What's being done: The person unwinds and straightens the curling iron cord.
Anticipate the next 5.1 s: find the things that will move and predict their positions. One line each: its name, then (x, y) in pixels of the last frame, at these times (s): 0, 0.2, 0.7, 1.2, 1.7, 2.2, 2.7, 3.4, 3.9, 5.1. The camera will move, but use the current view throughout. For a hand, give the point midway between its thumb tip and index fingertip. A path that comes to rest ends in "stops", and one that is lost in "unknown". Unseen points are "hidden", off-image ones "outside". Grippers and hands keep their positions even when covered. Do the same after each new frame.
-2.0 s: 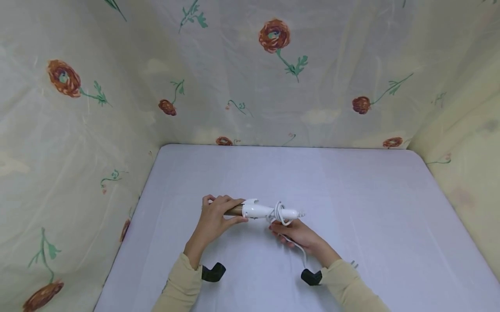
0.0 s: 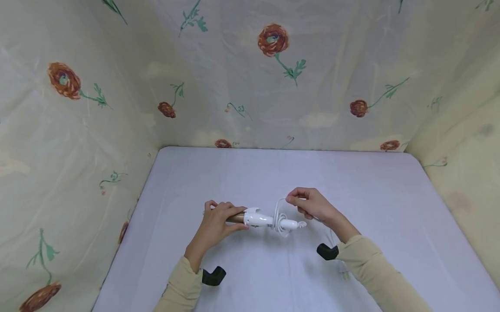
white and gold curling iron with cord: (255, 218) (255, 219) (252, 214) (250, 209) stops
left hand: (257, 215) (257, 214) (254, 211) (253, 207) stops
right hand: (294, 197) (294, 197) (292, 200) (295, 213) (291, 226) (285, 237) (279, 230) (282, 229) (286, 220) (302, 186)

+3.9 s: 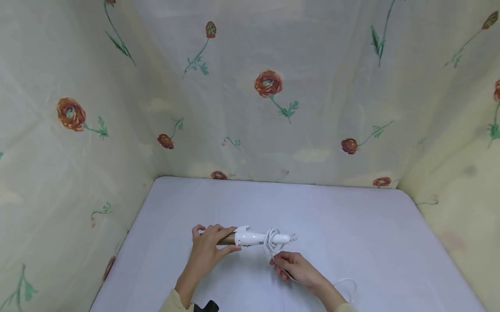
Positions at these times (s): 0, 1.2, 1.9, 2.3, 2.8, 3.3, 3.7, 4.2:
right hand: (281, 253) (297, 217) (295, 219) (294, 233) (293, 256) (286, 278) (283, 286) (281, 267)

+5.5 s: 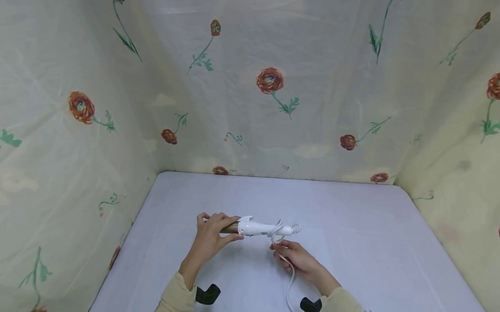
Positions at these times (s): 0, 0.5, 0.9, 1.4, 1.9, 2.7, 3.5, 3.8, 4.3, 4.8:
right hand: (280, 241) (293, 230) (296, 221) (299, 216) (300, 223) (298, 253) (289, 264) (290, 257) (297, 236) (304, 225)

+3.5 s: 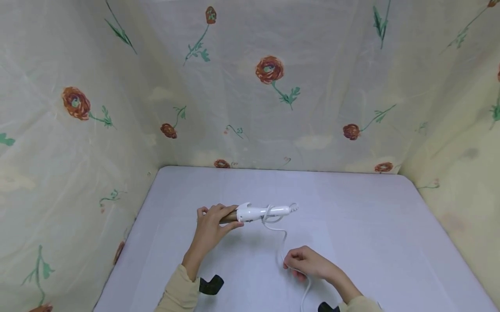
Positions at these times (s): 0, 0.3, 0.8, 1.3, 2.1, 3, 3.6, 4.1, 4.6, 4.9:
white and gold curling iron with cord: (248, 213) (247, 216) (248, 219) (250, 223) (252, 227) (251, 217) (249, 212) stops
left hand: (251, 212) (251, 214) (250, 216) (253, 219) (254, 222) (253, 214) stops
right hand: (292, 257) (292, 250) (300, 229) (307, 218) (309, 208) (306, 230) (294, 250) (291, 243) (281, 231) (279, 239)

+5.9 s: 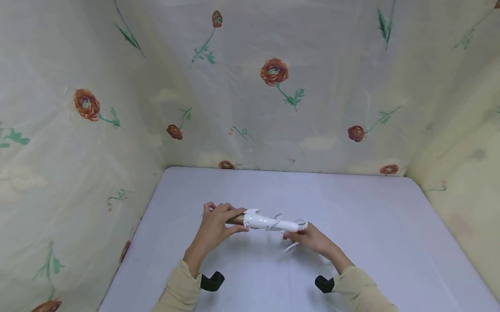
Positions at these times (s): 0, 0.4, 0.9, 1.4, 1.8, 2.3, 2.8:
white and gold curling iron with cord: (255, 220) (256, 227) (254, 233) (253, 224) (252, 217) (251, 211) (252, 237)
left hand: (257, 216) (258, 222) (257, 227) (255, 219) (255, 214) (254, 212) (255, 230)
right hand: (292, 230) (299, 221) (304, 214) (304, 219) (300, 241) (293, 253) (309, 224)

